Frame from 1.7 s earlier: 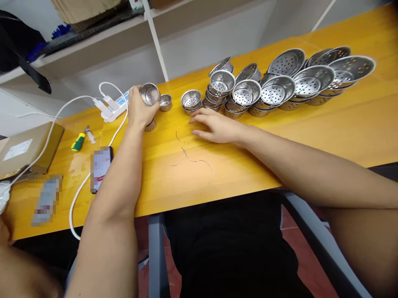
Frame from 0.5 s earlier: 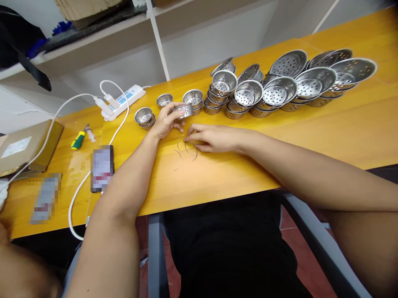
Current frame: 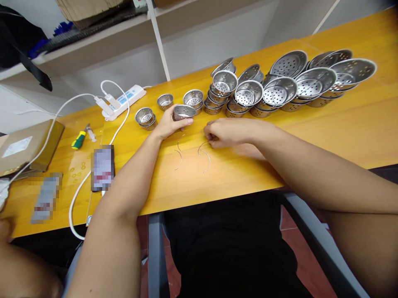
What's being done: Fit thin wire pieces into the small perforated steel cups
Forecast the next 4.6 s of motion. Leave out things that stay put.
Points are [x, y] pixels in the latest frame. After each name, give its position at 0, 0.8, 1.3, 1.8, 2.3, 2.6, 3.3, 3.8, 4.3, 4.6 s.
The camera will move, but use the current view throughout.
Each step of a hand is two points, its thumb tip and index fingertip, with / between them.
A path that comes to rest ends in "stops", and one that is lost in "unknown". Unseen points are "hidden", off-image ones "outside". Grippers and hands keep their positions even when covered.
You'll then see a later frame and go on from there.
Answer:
small perforated steel cup: [184, 113] [183, 112] [181, 112] [183, 110] [181, 111] [176, 106] [184, 106] [184, 107] [182, 106] [187, 111]
thin curved wire piece: [202, 145] [194, 136] [199, 121] [201, 120] [196, 126] [196, 112] [199, 111] [199, 119] [195, 124] [197, 108]
left hand: [195, 123]/[186, 113] [193, 127]/[184, 107] [193, 127]/[183, 106] [193, 123]/[184, 103] [195, 123]/[185, 105] [190, 114]/[175, 98] [197, 116]/[183, 96] [197, 121]/[186, 99] [194, 116]/[183, 100] [198, 123]/[186, 102]
right hand: [214, 141]/[213, 143] [207, 138]/[204, 135] [196, 132]/[195, 128] [203, 133]/[199, 125] [195, 135]/[189, 134] [197, 114]/[194, 113] [197, 110]/[200, 112] [198, 124]/[200, 124] [196, 128]/[198, 126] [196, 115]/[202, 112]

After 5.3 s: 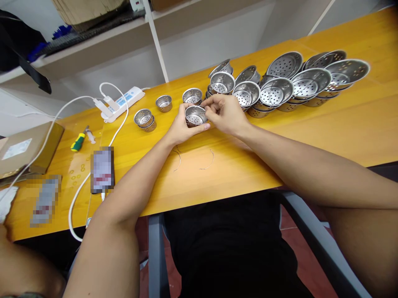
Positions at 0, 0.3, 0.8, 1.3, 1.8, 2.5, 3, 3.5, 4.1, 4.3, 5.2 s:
small perforated steel cup: [196, 117] [196, 116] [189, 117] [191, 117] [192, 117] [188, 114] [181, 109] [181, 95] [188, 96] [191, 92] [191, 92]
thin curved wire piece: [201, 109] [201, 110] [197, 115] [197, 116] [197, 117] hidden hidden hidden hidden hidden hidden
left hand: [208, 130]/[195, 108] [212, 129]/[195, 108] [202, 122]/[192, 111] [205, 131]/[193, 110] [206, 131]/[195, 110] [198, 125]/[187, 102] [193, 118]/[177, 98] [185, 108]/[172, 91] [191, 106]/[178, 93] [189, 105]/[177, 97] [179, 119]/[174, 109]
right hand: [198, 113]/[201, 110] [200, 115]/[200, 112] [199, 119]/[201, 116] [195, 124]/[201, 117] [196, 126]/[201, 120] [194, 125]/[190, 119] [193, 123]/[187, 106] [194, 132]/[193, 131] [193, 133]/[193, 132] [194, 133]/[193, 132] [196, 136]/[193, 134]

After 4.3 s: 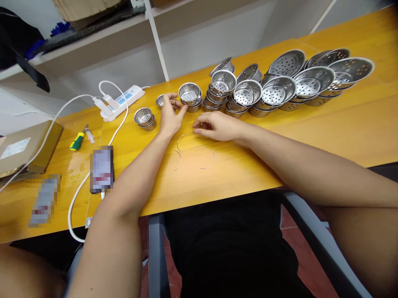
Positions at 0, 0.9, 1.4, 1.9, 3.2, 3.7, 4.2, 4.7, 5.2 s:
small perforated steel cup: [161, 101] [172, 102] [176, 110] [184, 112] [187, 112] [194, 112] stops
thin curved wire piece: [213, 161] [213, 161] [213, 161] [208, 156] [207, 112] [204, 105] [202, 104] [200, 112] [197, 115]
left hand: [190, 104]/[177, 96] [179, 118]/[174, 108] [184, 118]/[172, 98] [193, 123]/[179, 100] [198, 122]/[189, 101] [207, 128]/[196, 101] [208, 128]/[196, 104] [201, 123]/[198, 108] [206, 126]/[199, 107]
right hand: [194, 132]/[194, 131] [197, 135]/[193, 133] [206, 150]/[201, 146] [218, 152]/[215, 156] [195, 111]/[198, 108] [197, 107]/[197, 108] [198, 107]/[197, 106] [200, 116]/[202, 113] [195, 118]/[205, 113]

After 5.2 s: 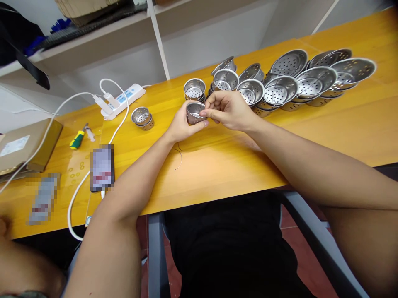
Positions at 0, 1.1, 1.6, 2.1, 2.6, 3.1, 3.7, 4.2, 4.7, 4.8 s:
small perforated steel cup: [196, 113] [195, 109] [195, 107] [196, 108] [188, 110] [186, 107] [200, 101] stops
small perforated steel cup: [141, 116] [141, 116] [141, 116] [141, 116] [141, 116] [141, 116] [141, 116] [167, 106] [176, 104] [177, 105]
small perforated steel cup: [146, 125] [146, 125] [146, 125] [146, 125] [146, 125] [146, 125] [159, 118] [169, 113] [175, 113] [176, 112]
left hand: [207, 125]/[201, 106] [203, 123]/[194, 98] [204, 122]/[194, 97] [201, 125]/[194, 98] [198, 121]/[185, 105] [190, 118]/[177, 102] [176, 112]/[161, 92] [172, 125]/[161, 104] [181, 119]/[170, 100] [183, 118]/[171, 103]
right hand: [197, 117]/[206, 112] [196, 126]/[189, 117] [195, 126]/[190, 116] [194, 126]/[188, 117] [196, 118]/[195, 114] [197, 120]/[199, 124] [197, 121]/[200, 125] [197, 122]/[200, 125] [189, 148]/[176, 144] [189, 146]/[179, 144]

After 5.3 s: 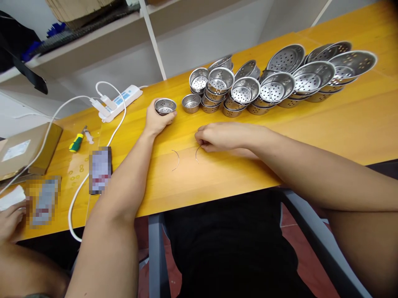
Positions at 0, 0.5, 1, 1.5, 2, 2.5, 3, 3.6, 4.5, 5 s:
small perforated steel cup: [165, 107] [169, 108] [170, 108] [171, 109] [174, 100] [182, 105] [190, 110] [188, 110] [190, 109] [192, 109]
thin curved wire piece: [197, 151] [203, 157] [198, 152] [189, 137] [196, 98] [201, 92] [199, 98] [199, 94] [200, 99] [201, 99]
left hand: [177, 114]/[163, 102] [183, 118]/[169, 103] [185, 118]/[169, 102] [187, 120]/[171, 101] [194, 107]/[171, 89] [198, 114]/[179, 93] [208, 125]/[187, 97] [200, 126]/[186, 97] [202, 126]/[190, 96] [206, 127]/[193, 96]
right hand: [206, 145]/[203, 147] [212, 152]/[208, 152] [207, 151]/[206, 152] [197, 136]/[192, 137] [193, 102]/[200, 103] [198, 94]/[202, 94] [197, 101]/[197, 102] [196, 99]/[202, 97] [196, 105]/[201, 103] [196, 105]/[199, 103]

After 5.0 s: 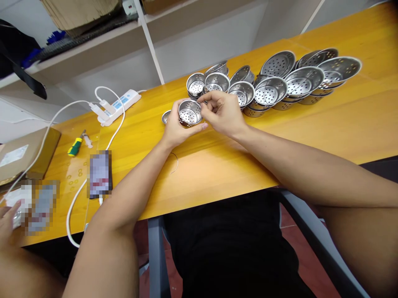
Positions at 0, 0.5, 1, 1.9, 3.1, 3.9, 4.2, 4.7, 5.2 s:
small perforated steel cup: [166, 118] [166, 118] [166, 118] [166, 118] [164, 113] [163, 110] [167, 108] stops
thin curved wire piece: [198, 103] [192, 113] [194, 115] hidden hidden hidden hidden hidden hidden
thin curved wire piece: [177, 161] [177, 161] [177, 161] [177, 161] [177, 161] [182, 164] [195, 152] [193, 151] [184, 141]
left hand: [204, 130]/[191, 100] [195, 125]/[192, 104] [202, 129]/[194, 104] [196, 121]/[184, 98] [173, 123]/[159, 103] [169, 119]/[158, 104] [180, 117]/[161, 100] stops
right hand: [193, 109]/[197, 107] [194, 121]/[195, 115] [192, 121]/[199, 117] [189, 125]/[189, 116] [193, 129]/[194, 123] [187, 158]/[190, 160] [212, 154]/[210, 156] [206, 153]/[204, 152] [197, 145]/[189, 143]

